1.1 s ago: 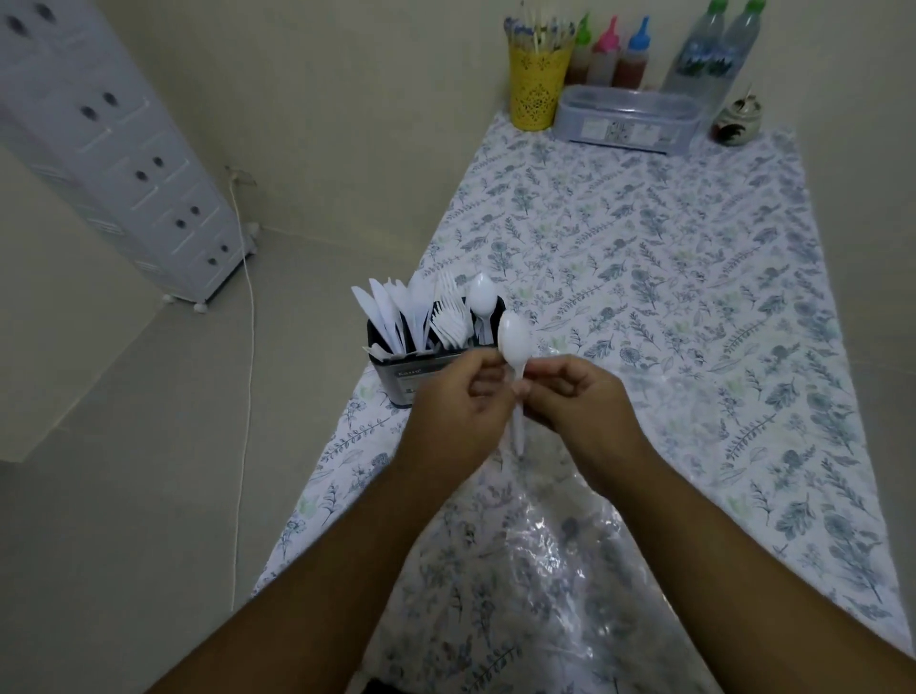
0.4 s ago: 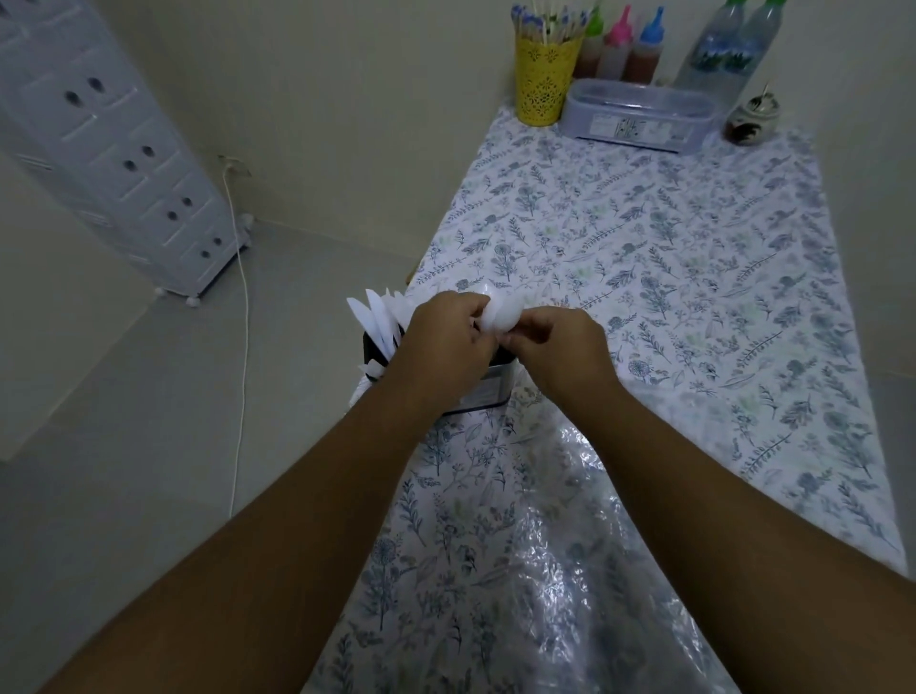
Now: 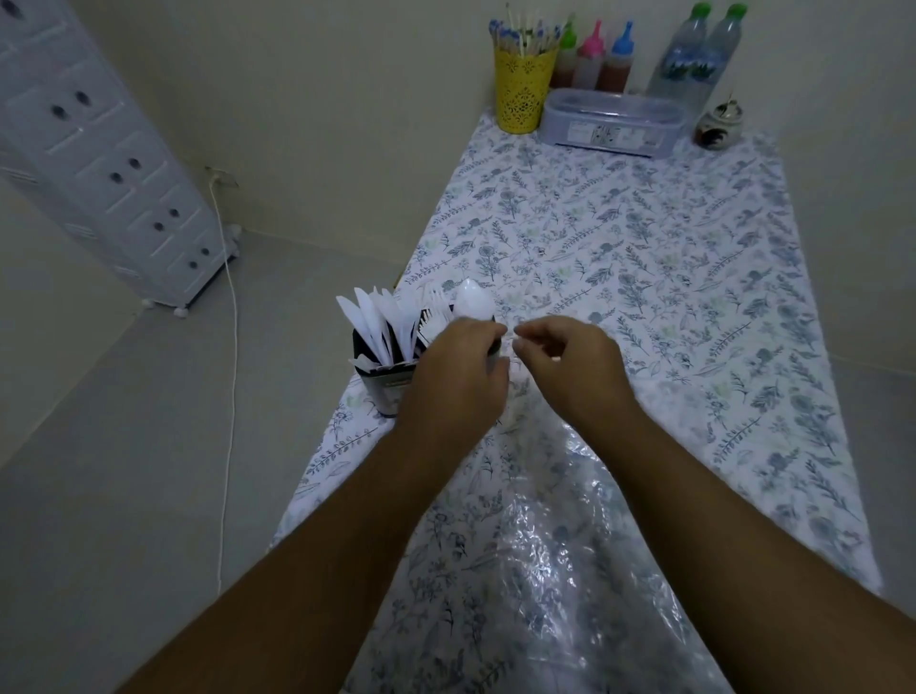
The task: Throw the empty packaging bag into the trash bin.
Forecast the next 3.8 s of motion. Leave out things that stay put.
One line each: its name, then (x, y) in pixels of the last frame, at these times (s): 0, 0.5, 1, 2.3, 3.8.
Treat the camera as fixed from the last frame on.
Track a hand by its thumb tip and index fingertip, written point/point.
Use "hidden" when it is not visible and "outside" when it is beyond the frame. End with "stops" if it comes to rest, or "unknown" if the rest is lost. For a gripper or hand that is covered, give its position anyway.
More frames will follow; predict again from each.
clear plastic packaging bag: (587, 544) (623, 546) (637, 612) (654, 647) outside
left hand: (501, 352)/(503, 327) (576, 600)/(573, 520) (528, 507)/(528, 510) (597, 625)/(613, 574) outside
right hand: (519, 341)/(517, 330) (637, 632)/(655, 565) (705, 576)/(708, 593) (727, 594)/(715, 595) outside

